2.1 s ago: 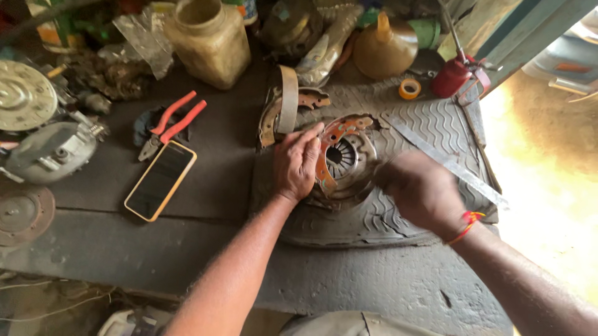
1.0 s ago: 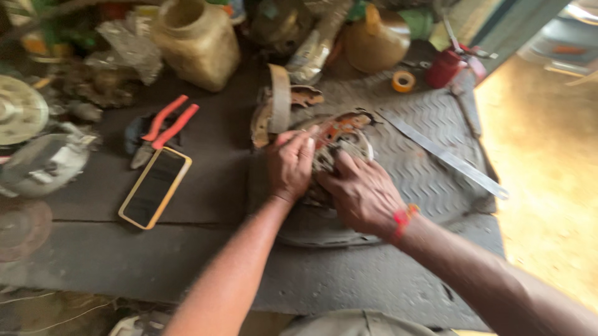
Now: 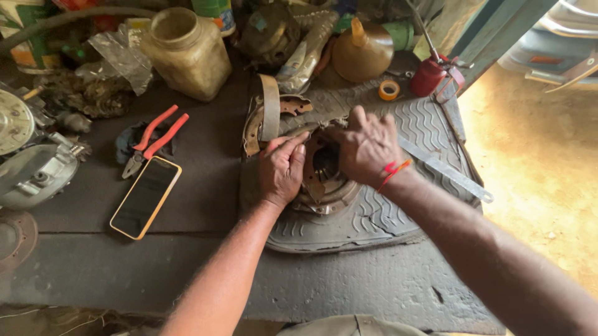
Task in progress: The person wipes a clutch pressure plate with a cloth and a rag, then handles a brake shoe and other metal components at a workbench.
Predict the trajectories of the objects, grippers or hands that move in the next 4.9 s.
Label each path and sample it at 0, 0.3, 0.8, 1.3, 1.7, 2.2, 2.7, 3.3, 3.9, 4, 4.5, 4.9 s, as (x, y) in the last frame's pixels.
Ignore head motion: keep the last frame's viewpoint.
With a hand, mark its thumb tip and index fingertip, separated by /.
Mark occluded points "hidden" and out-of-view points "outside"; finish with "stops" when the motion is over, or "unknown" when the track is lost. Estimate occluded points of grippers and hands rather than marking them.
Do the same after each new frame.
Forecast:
rusty curved brake shoe: (313, 147) (312, 146) (325, 126) (322, 138) (316, 140) (322, 145) (318, 136) (317, 148) (311, 136) (314, 139) (316, 141) (315, 145)
grey cotton waste rag: (335, 127) (333, 126) (316, 138) (347, 150) (386, 138) (407, 170) (409, 167) (387, 160) (390, 151) stops
left hand: (301, 146)/(305, 133) (302, 145)/(304, 132) (301, 143)/(303, 132) (302, 141)/(304, 132) (301, 141)/(303, 131) (313, 120)/(309, 124) (306, 139)/(306, 135) (310, 156)/(312, 151) (300, 127)/(299, 117) (302, 125)/(303, 118) (305, 120)/(308, 118) (302, 116)/(310, 125)
right hand: (345, 143)/(330, 130) (342, 154)/(323, 133) (309, 163)/(312, 148) (325, 191)/(305, 165) (392, 156)/(382, 143) (397, 210)/(390, 187) (397, 207)/(391, 182) (402, 148)/(397, 143) (388, 190)/(389, 180) (421, 149)/(424, 142) (423, 154)/(429, 146) (405, 176)/(409, 157)

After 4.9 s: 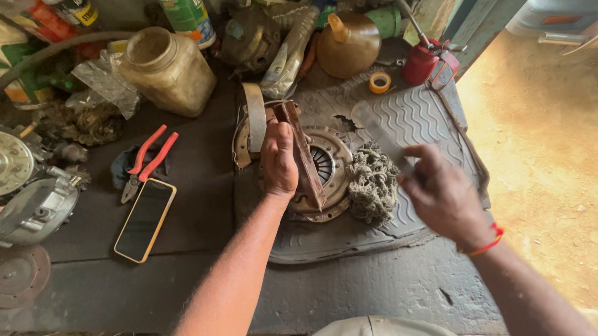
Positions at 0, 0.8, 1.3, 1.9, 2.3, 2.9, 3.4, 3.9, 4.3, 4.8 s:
rusty curved brake shoe: (302, 154) (299, 158) (296, 157) (294, 156) (294, 156) (291, 160) (292, 161) (293, 164) stops
long flat steel ruler: (411, 170) (402, 214) (394, 184) (401, 201) (387, 196) (379, 177) (378, 184) (340, 183) (367, 184) (379, 185)
left hand: (283, 128)/(296, 133) (289, 128)/(289, 120) (282, 126)/(286, 118) (276, 125)/(279, 117) (275, 126)/(279, 120) (272, 122)/(279, 121) (276, 122)/(283, 121) stops
right hand: (401, 176)/(404, 156) (358, 200)/(342, 175) (355, 189)/(334, 167) (353, 202)/(324, 174) (337, 192)/(326, 172) (330, 180)/(322, 165) (331, 185)/(314, 155) (334, 183)/(321, 166) (331, 166)/(330, 160) (330, 185)/(300, 170)

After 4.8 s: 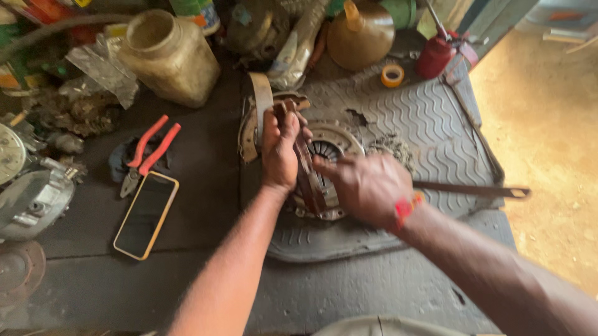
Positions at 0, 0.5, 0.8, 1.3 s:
long flat steel ruler: (420, 185) (416, 187) (417, 183) (433, 202)
right hand: (343, 180)/(311, 164) (339, 176)/(308, 157) (344, 172)/(313, 160) (349, 205)/(321, 190)

